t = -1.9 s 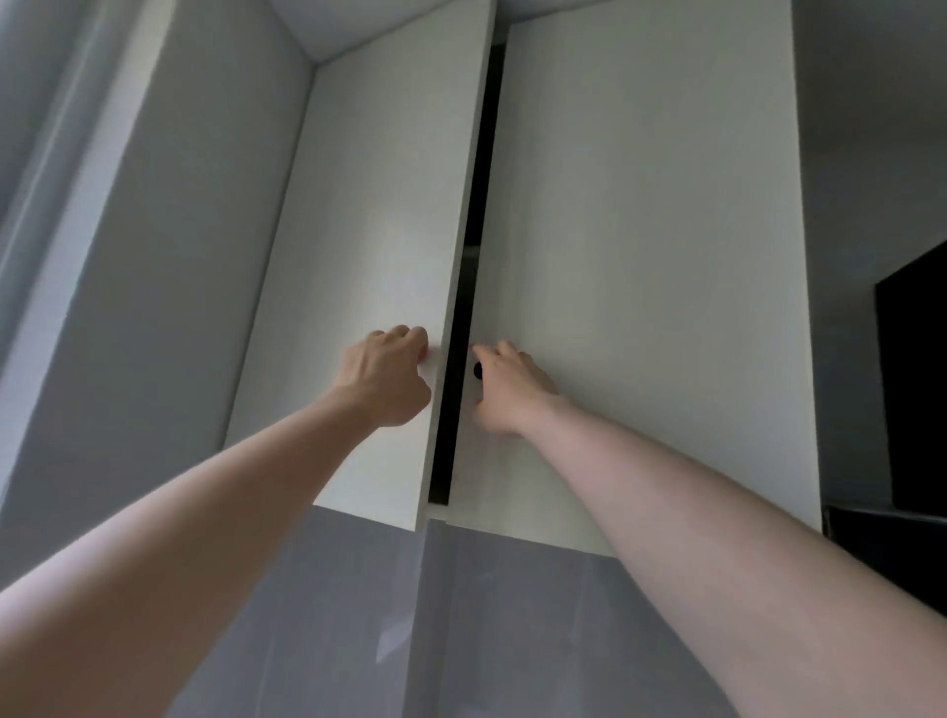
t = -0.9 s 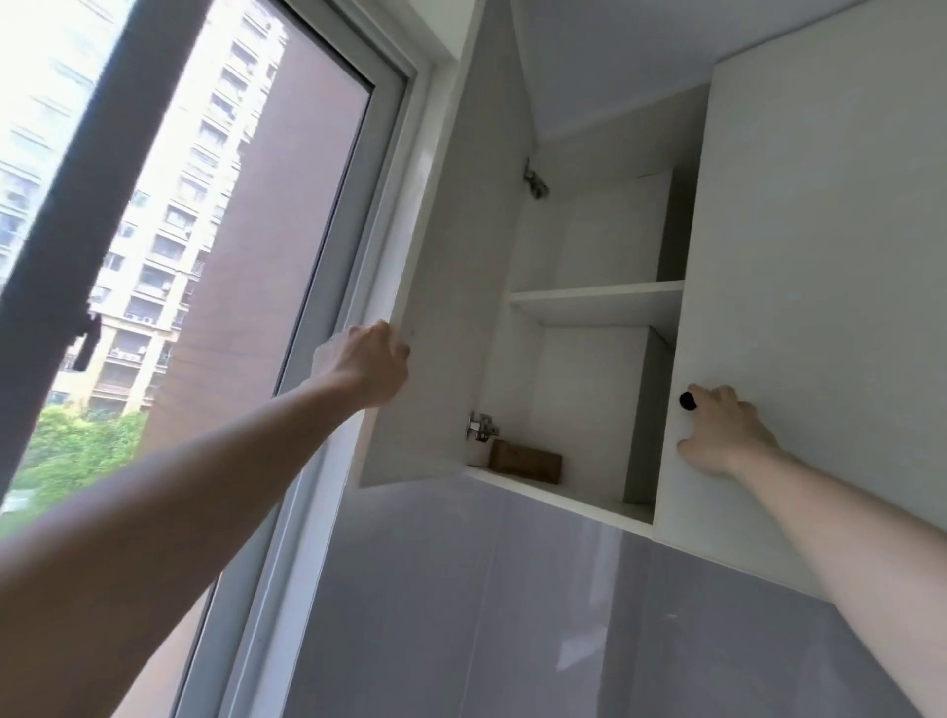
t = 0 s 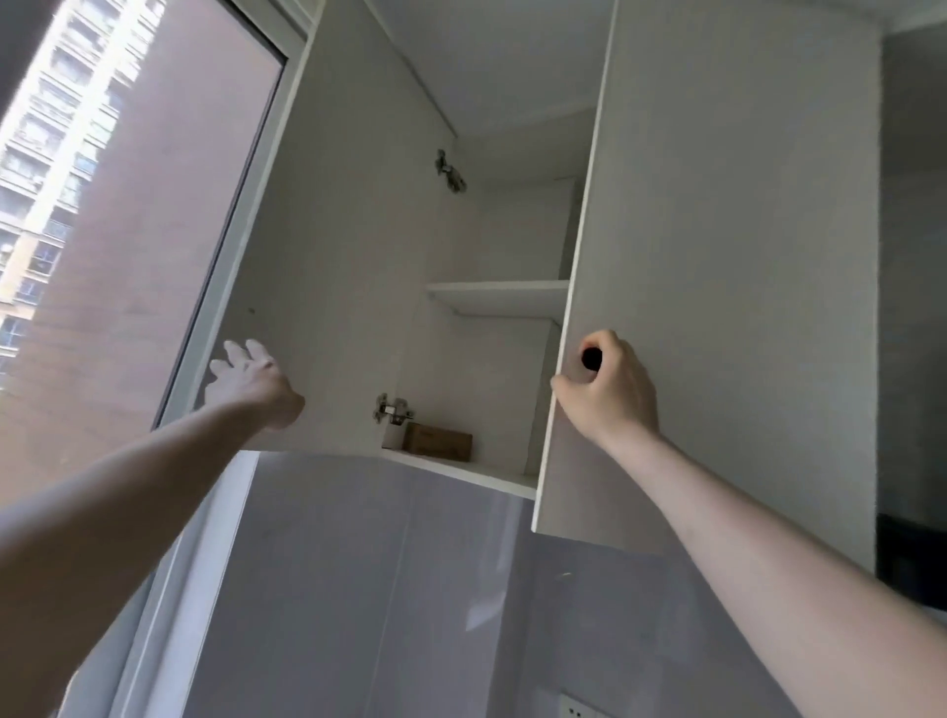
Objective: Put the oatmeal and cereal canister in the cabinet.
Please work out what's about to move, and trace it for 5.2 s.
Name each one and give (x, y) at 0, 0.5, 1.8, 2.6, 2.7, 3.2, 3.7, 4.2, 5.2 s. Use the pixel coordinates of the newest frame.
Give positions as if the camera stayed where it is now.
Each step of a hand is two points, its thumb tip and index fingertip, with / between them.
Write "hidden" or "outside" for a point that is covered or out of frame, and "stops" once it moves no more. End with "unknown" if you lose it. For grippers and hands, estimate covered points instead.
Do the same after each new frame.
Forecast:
white cabinet door with black knob, right-hinged: (725, 281) (836, 236) outside stops
clear zip bag of oatmeal: hidden hidden outside outside outside outside outside (551, 627) (666, 471)
left hand: (290, 398)/(245, 349) (585, 418)/(618, 375) outside outside outside outside outside (535, 542)/(531, 553) (580, 485)/(574, 482)
right hand: (561, 376)/(581, 362) (796, 341)/(862, 341) outside outside outside outside outside (594, 560)/(587, 576) (696, 410)/(691, 425)

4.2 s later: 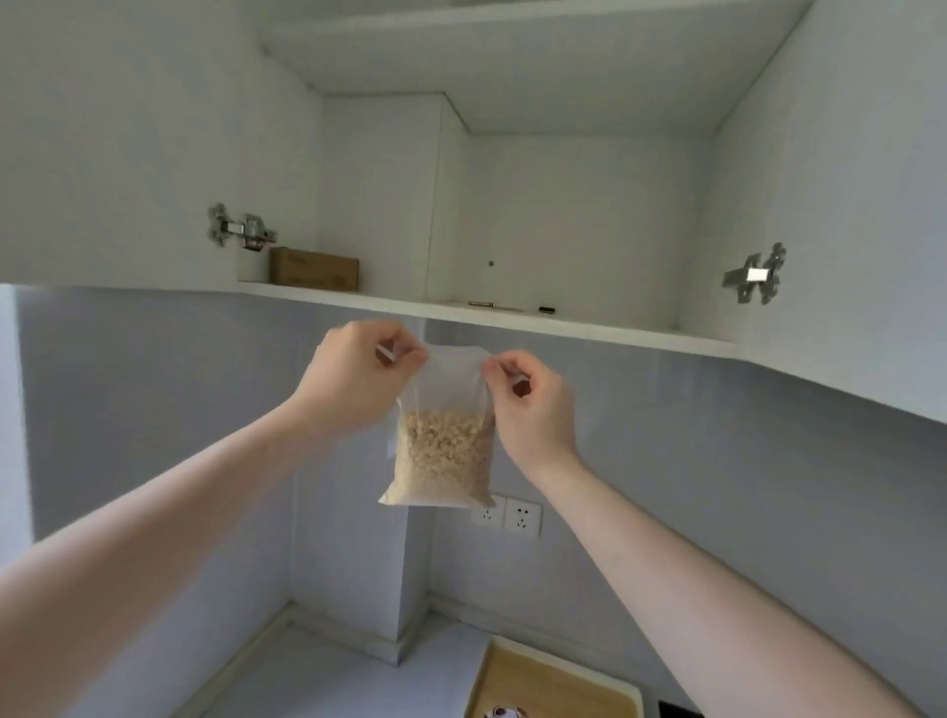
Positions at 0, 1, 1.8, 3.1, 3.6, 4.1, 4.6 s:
clear zip bag of oatmeal: (442, 437) (570, 262) (565, 291) (575, 292) stops
left hand: (419, 352)/(414, 364) (474, 289)/(469, 288) (481, 306)/(452, 305) (485, 699)/(489, 666) outside/(467, 715) outside/(487, 716) outside/(473, 687)
right hand: (489, 362)/(482, 380) (607, 186)/(600, 203) (606, 256)/(604, 258) outside/(577, 709) outside outside outside/(497, 690)

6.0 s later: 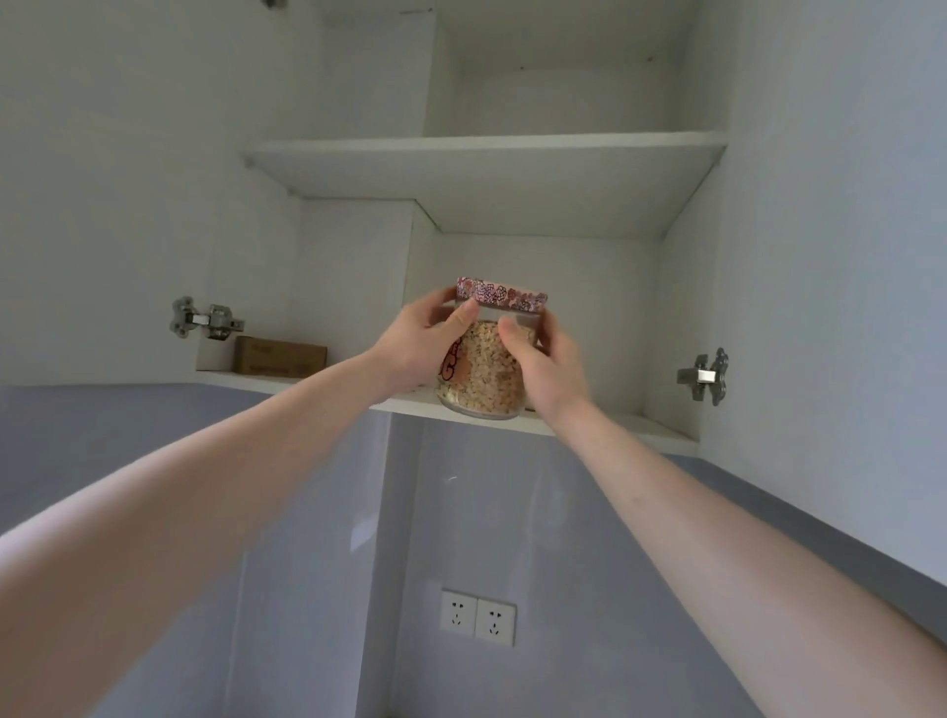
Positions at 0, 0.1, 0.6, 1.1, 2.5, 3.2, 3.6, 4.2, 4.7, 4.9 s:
clear cereal canister with patterned lid: (490, 351) (491, 348) (494, 356) (484, 359) (460, 350) stops
left hand: (475, 303)/(476, 293) (476, 301)/(480, 294) (479, 311)/(481, 313) (472, 323)/(478, 300) (424, 594)/(449, 543) outside outside outside (442, 716)/outside (445, 645)/(446, 649)
right hand: (497, 318)/(504, 311) (497, 314)/(504, 306) (496, 321)/(502, 320) (485, 329)/(493, 322) (516, 602)/(502, 567) outside outside outside outside (471, 702)/(475, 686)

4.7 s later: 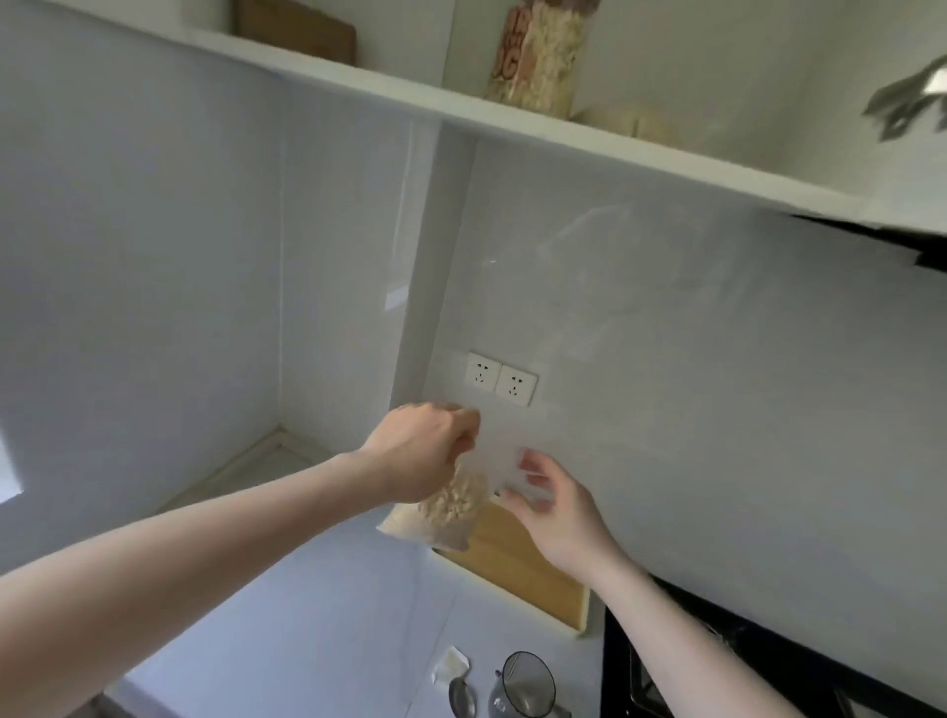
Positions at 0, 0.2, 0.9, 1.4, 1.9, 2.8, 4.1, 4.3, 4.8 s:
clear zip bag of oatmeal: (444, 506) (450, 471) (628, 130) outside (696, 5) (672, 78) (680, 85) stops
left hand: (462, 432)/(464, 438) (475, 371)/(476, 375) (600, 124)/(570, 102) outside outside (639, 48)/(645, 32) (571, 178)/(596, 117) (594, 180)/(658, 97) unknown
right hand: (501, 488)/(514, 452) (495, 424)/(499, 413) (720, 6)/(685, 66) outside outside (711, 58)/(708, 43) (668, 222)/(703, 164) (686, 283)/(713, 169) unknown

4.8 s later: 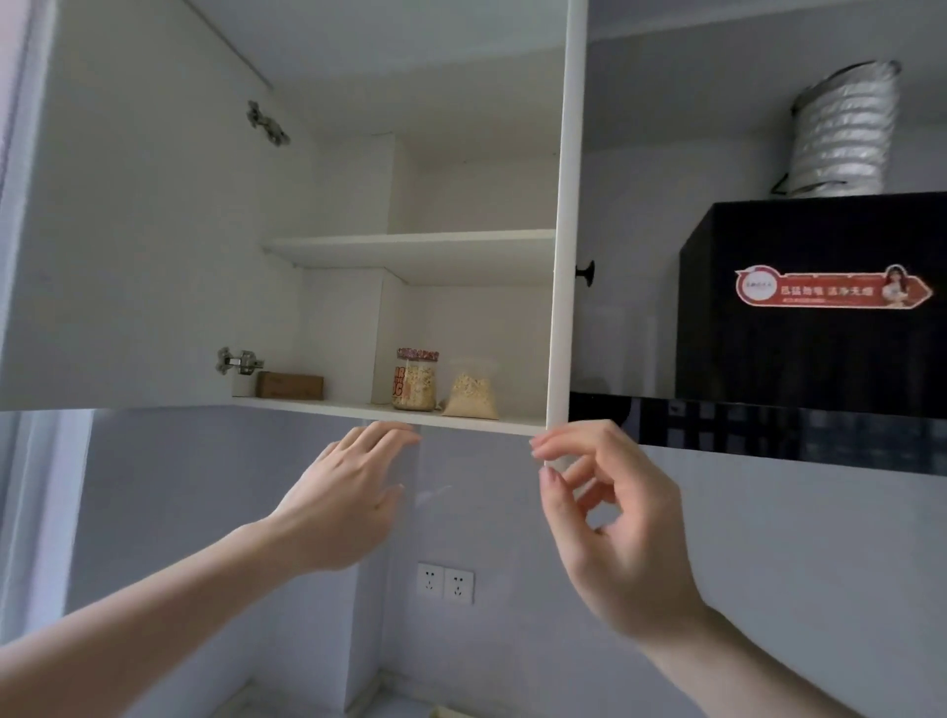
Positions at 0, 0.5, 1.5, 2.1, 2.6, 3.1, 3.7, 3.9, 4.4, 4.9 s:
white cabinet door with black knob, left-hinged: (141, 215) (141, 215) (141, 215) (141, 215) (141, 215) (141, 215) (151, 233) (146, 227) (186, 246) (265, 247)
white cabinet door with black knob, right-hinged: (567, 215) (574, 186) (439, 276) (459, 283) (463, 291) (416, 293) stops
left hand: (397, 478)/(419, 430) (339, 453)/(366, 400) (291, 429)/(305, 385) (280, 418)/(292, 374) (251, 418)/(266, 374) (114, 375)/(76, 308) (94, 379)/(40, 342) (44, 376)/outside (122, 360)/(102, 346) (299, 388)/(283, 328)
right hand: (549, 468)/(541, 459) (528, 416)/(569, 347) (383, 426)/(411, 371) (408, 436)/(424, 381) (413, 440)/(428, 392) (366, 433)/(378, 386) (325, 445)/(328, 388) (335, 449)/(336, 390) (360, 430)/(360, 377) (445, 413)/(450, 366)

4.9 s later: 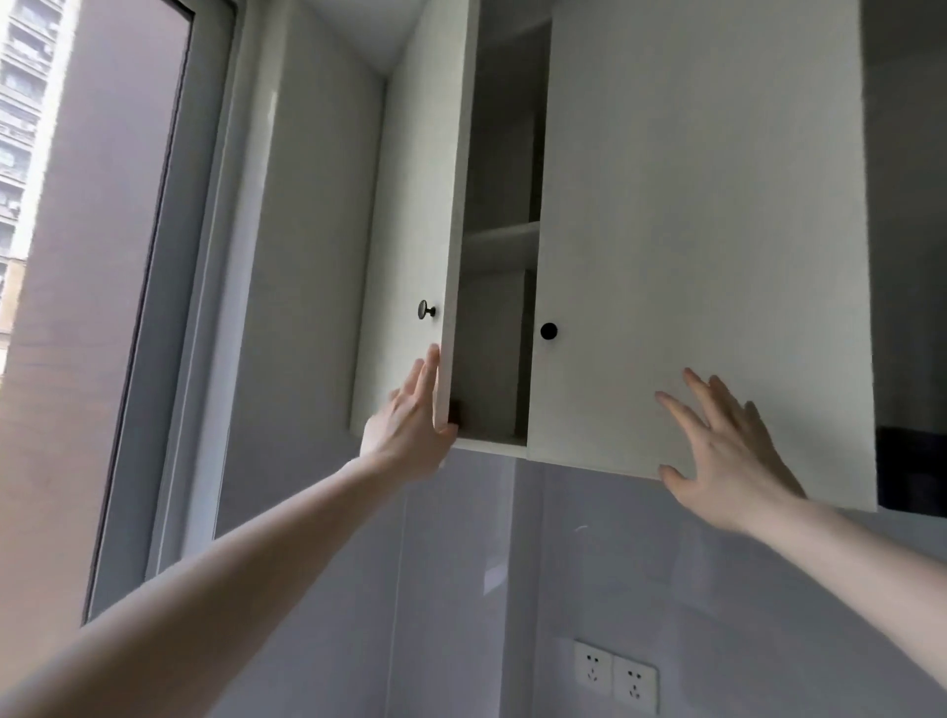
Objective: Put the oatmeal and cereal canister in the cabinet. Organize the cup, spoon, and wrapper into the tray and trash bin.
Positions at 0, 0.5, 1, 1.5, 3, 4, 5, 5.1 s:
white cabinet door with black knob, left-hinged: (414, 222) (450, 248) (457, 268) (457, 311) hidden hidden hidden hidden
left hand: (452, 420)/(431, 340) (517, 419)/(494, 362) (525, 427)/(510, 382) (523, 442)/(503, 398) outside outside unknown
right hand: (661, 461)/(663, 387) (690, 510)/(705, 424) (679, 504)/(698, 423) (676, 512)/(695, 422) outside outside unknown

